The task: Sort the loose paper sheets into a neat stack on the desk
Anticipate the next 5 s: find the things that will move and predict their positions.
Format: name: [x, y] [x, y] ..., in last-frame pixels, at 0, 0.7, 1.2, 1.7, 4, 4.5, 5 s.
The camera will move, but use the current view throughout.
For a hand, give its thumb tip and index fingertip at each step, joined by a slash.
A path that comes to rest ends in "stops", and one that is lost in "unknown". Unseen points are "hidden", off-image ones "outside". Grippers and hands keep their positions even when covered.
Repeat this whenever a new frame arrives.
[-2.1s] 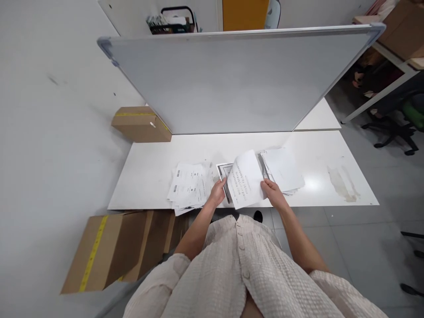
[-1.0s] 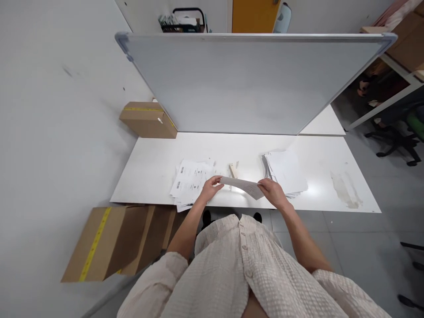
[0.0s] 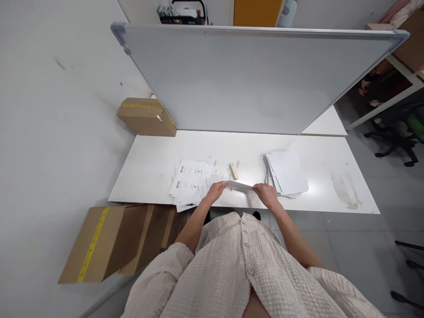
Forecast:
white paper sheets with handwriting: [239, 186] [241, 187] [246, 186] [253, 194] [192, 182] stops
left hand: [228, 185]/[226, 188] [227, 181]/[228, 182] [240, 186]/[243, 181] [233, 179]/[236, 174] [233, 204]/[241, 194] [239, 201]/[248, 193] [239, 200]/[245, 192]
right hand: [254, 188]/[253, 189] [254, 187]/[253, 190] [252, 186]/[248, 186] [262, 192]/[261, 192] unknown

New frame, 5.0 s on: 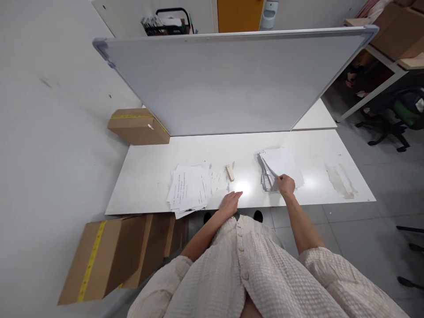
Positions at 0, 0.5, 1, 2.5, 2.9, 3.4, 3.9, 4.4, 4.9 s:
white printed form sheets: [279, 168] [262, 183] [237, 183] [238, 182] [240, 184] [237, 186] [235, 188] stops
left hand: [237, 201]/[242, 193] [239, 188]/[239, 185] [231, 184]/[230, 179] [228, 180]/[231, 179] [230, 186]/[231, 181] [230, 187]/[231, 183] [222, 184]/[222, 181] [226, 194]/[229, 188] [226, 189]/[229, 187]
right hand: [279, 177]/[277, 179] [268, 186]/[266, 188] [276, 176]/[280, 173] [256, 180]/[255, 180] [248, 182]/[246, 178] [245, 184]/[245, 183] [250, 185]/[248, 187] [252, 189]/[249, 191] [252, 189]/[250, 190]

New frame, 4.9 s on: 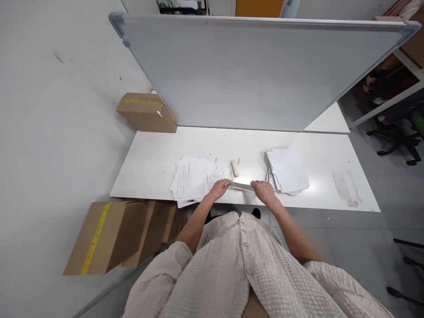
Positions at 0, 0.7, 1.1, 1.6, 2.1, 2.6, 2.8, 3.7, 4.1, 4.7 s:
white printed form sheets: [241, 186] [238, 186] [238, 185] [245, 189] [254, 191] [252, 187] [251, 186] [218, 172] [192, 178] [195, 177]
left hand: [230, 184]/[233, 182] [227, 185]/[232, 183] [227, 186]/[231, 184] [231, 181]/[229, 186] [230, 180]/[238, 171] [229, 182]/[239, 173] [229, 182]/[239, 174] [237, 195]/[234, 191] [235, 203]/[241, 195] [238, 199]/[246, 193]
right hand: [256, 186]/[254, 187] [259, 188]/[254, 189] [258, 188]/[252, 188] [257, 189]/[255, 190] [262, 193]/[261, 195] [259, 189]/[258, 190] [259, 188]/[258, 189] [230, 173]/[230, 175] [206, 178]/[207, 176] [277, 179]/[283, 173]

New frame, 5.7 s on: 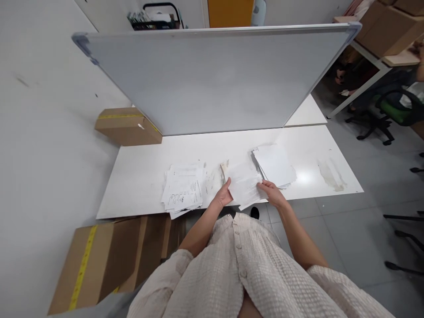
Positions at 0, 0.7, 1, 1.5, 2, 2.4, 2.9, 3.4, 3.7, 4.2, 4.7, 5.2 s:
white paper sheets with printed table: [243, 184] [233, 182] [233, 182] [242, 178] [235, 182] [234, 181] [237, 185] [234, 185] [237, 186] [248, 195] [243, 192] [243, 192]
left hand: [232, 178]/[240, 180] [229, 181]/[229, 178] [230, 180]/[229, 177] [226, 178]/[229, 177] [217, 172]/[227, 172] [226, 176]/[229, 172] [226, 179]/[230, 176] [217, 172]/[221, 172] [218, 172]/[221, 173] [219, 182]/[220, 179] [224, 185]/[228, 174] [225, 181]/[223, 176]
right hand: [258, 184]/[253, 184] [265, 174]/[267, 171] [272, 172]/[270, 175] [270, 170]/[270, 174] [253, 178]/[254, 183] [250, 178]/[251, 178] [248, 172]/[248, 172] [244, 185]/[243, 184] [243, 183]/[243, 181] [255, 191]/[254, 191] [248, 187]/[248, 187] [247, 188]/[248, 188]

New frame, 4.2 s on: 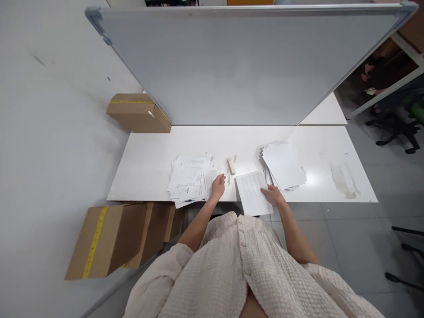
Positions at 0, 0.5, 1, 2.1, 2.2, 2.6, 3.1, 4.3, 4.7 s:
white paper sheets with printed table: [253, 193] [248, 188] [248, 188] [247, 189] [247, 189] [246, 186] [246, 186] [209, 177] [201, 178]
left hand: [226, 176]/[226, 174] [230, 180]/[234, 170] [231, 176]/[229, 171] [233, 175]/[231, 176] [232, 174]/[231, 176] [231, 173]/[231, 173] [225, 179]/[234, 170] [234, 192]/[233, 186] [233, 201]/[238, 190]
right hand: [261, 189]/[260, 189] [253, 185]/[253, 185] stops

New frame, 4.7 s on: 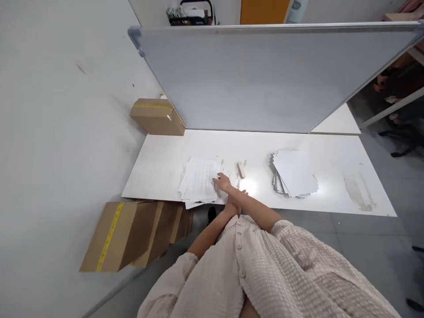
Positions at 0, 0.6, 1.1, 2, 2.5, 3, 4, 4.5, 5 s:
white paper sheets with printed table: [215, 179] [203, 180] stops
plain white paper sheets: [295, 172] [293, 169] [283, 170] [250, 184] [250, 184] [263, 180] [255, 182] [252, 185] [250, 189]
left hand: [243, 205]/[248, 195] [247, 202]/[255, 195] [252, 193]/[249, 184] [246, 184]/[245, 183] [247, 183]/[246, 181] [244, 178]/[243, 176] [244, 185]/[245, 180] stops

